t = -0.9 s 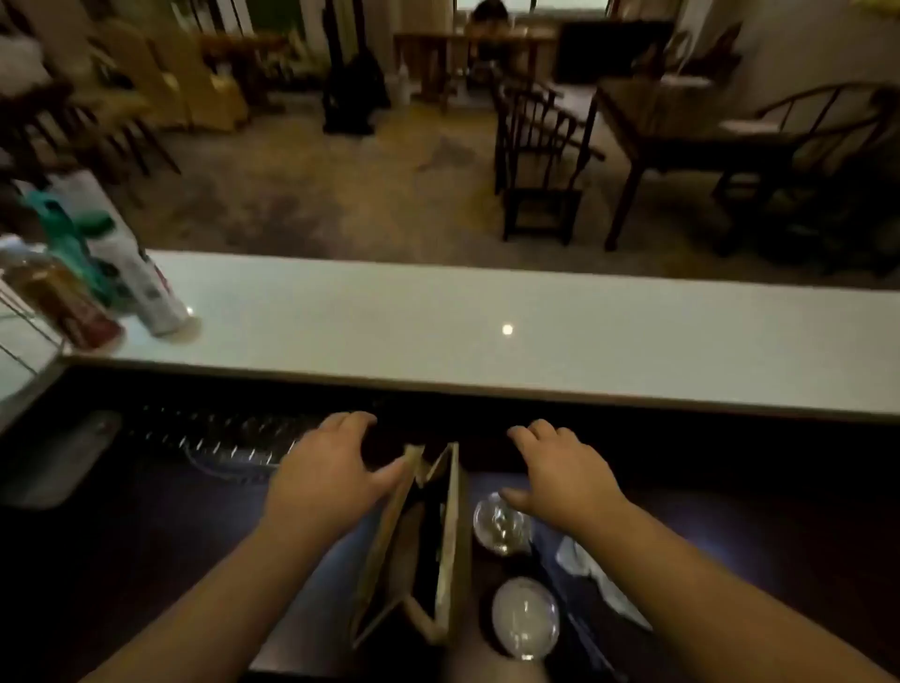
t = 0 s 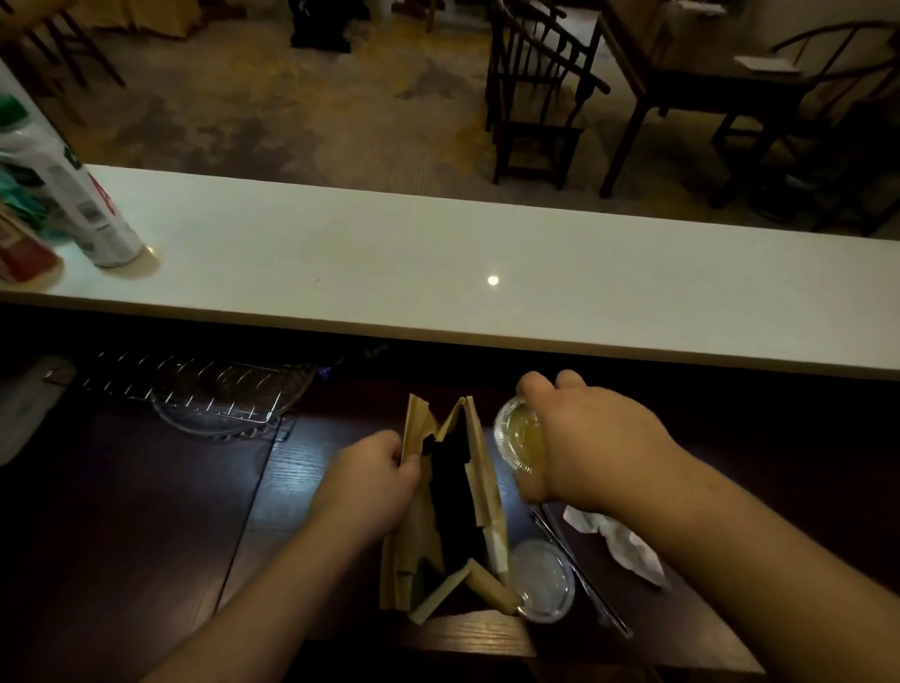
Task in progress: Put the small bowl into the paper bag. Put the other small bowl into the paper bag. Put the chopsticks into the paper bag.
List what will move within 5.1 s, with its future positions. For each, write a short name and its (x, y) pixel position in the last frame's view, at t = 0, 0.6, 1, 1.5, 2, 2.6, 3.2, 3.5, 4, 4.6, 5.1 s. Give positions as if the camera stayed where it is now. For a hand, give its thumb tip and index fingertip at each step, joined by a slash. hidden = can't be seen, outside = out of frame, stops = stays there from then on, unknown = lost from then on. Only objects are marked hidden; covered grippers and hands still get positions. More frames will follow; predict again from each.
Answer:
brown paper bag: (444, 510) (411, 529) (428, 516) (423, 528) (429, 518) (410, 548) (422, 511) (404, 500) (430, 506) (419, 511) (436, 492)
small clear bowl with yellowish contents: (520, 434) (410, 480) (418, 480) (429, 480) (442, 480) stops
small whitish plastic bowl: (539, 580) (539, 580) (539, 580) (539, 580) (521, 582) (402, 466) (416, 524) (421, 543) stops
wrapped dark chopsticks: (581, 573) (581, 573) (581, 573) (581, 573) (581, 573) (581, 573) (581, 573) (581, 573) (549, 513) (412, 437) (424, 436)
left hand: (414, 454)/(398, 475) (386, 450)/(385, 461) (388, 456)/(388, 458) (389, 464)/(386, 466) (390, 471)/(393, 466) (390, 481)/(380, 489) (381, 499)/(374, 505) (381, 487)/(375, 489) (383, 488)/(383, 487) (379, 481)/(373, 487) (388, 466)/(374, 400)
right hand: (520, 492)/(525, 397) (426, 483)/(423, 431) (429, 466)/(432, 431) (410, 460)/(407, 442) (527, 626)/(521, 540) (406, 529)/(401, 418) (422, 553)/(421, 503) (417, 510)/(426, 507) (563, 551)/(563, 549) (416, 509)/(425, 497) (416, 534)/(425, 530)

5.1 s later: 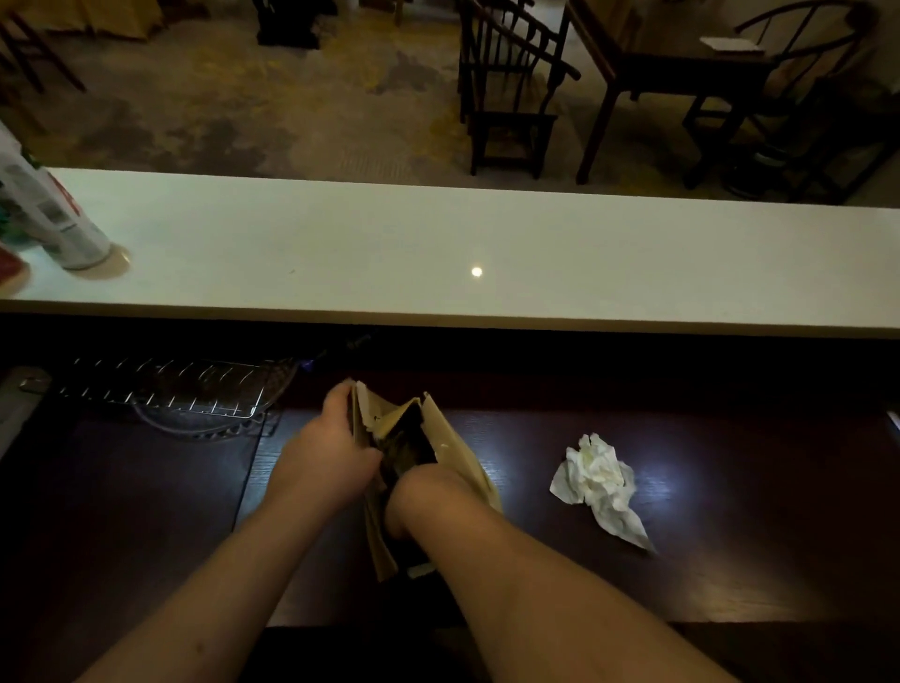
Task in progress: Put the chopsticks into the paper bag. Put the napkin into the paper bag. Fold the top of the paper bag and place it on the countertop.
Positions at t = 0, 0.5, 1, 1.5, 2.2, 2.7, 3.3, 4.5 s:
brown paper bag: (419, 468) (434, 466) (414, 485) (419, 482) (411, 487) (436, 453) (417, 469) (417, 466)
wrapped dark chopsticks: (406, 418) (419, 417) (430, 475) (430, 475) hidden hidden hidden hidden
crumpled white napkin: (599, 486) (599, 486) (599, 486) (547, 441) (387, 460) (387, 460) hidden hidden
left hand: (372, 448)/(355, 384) (393, 363)/(378, 379) (377, 461)/(375, 455) (379, 467)/(373, 473) (375, 528)/(361, 526) (382, 403)/(362, 390) (390, 449)/(383, 417) (367, 428)/(372, 419)
right hand: (404, 512)/(414, 510) (429, 491)/(437, 473) (505, 425)/(518, 430) (553, 438)/(550, 406) (403, 411)/(398, 360) (526, 446)/(538, 456) (457, 430)/(460, 422) (442, 430)/(456, 416)

